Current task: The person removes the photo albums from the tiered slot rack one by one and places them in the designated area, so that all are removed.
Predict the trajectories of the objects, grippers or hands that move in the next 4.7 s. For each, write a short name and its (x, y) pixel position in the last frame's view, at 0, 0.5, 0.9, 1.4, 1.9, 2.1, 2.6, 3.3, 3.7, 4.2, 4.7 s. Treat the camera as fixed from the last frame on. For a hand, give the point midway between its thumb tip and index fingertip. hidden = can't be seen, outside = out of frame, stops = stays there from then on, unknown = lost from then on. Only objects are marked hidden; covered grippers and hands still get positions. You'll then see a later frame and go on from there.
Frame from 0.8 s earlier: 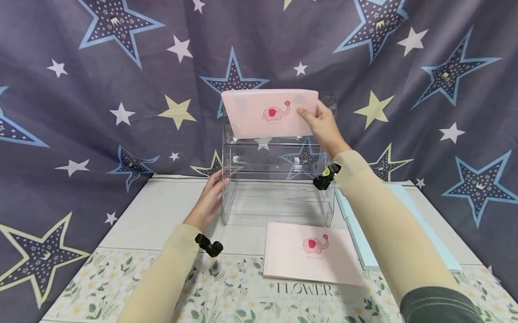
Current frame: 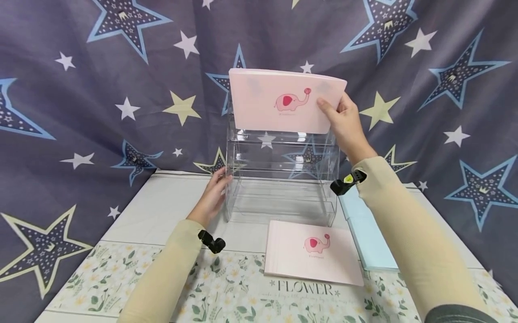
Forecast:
pink elephant photo album: (285, 102) (296, 125) (300, 148) (296, 184) (282, 227) (273, 237) (249, 242) (232, 244) stops
right hand: (313, 97) (322, 117) (327, 138) (320, 169) (299, 207) (290, 214) (270, 220) (247, 227) (247, 230) (254, 234) unknown

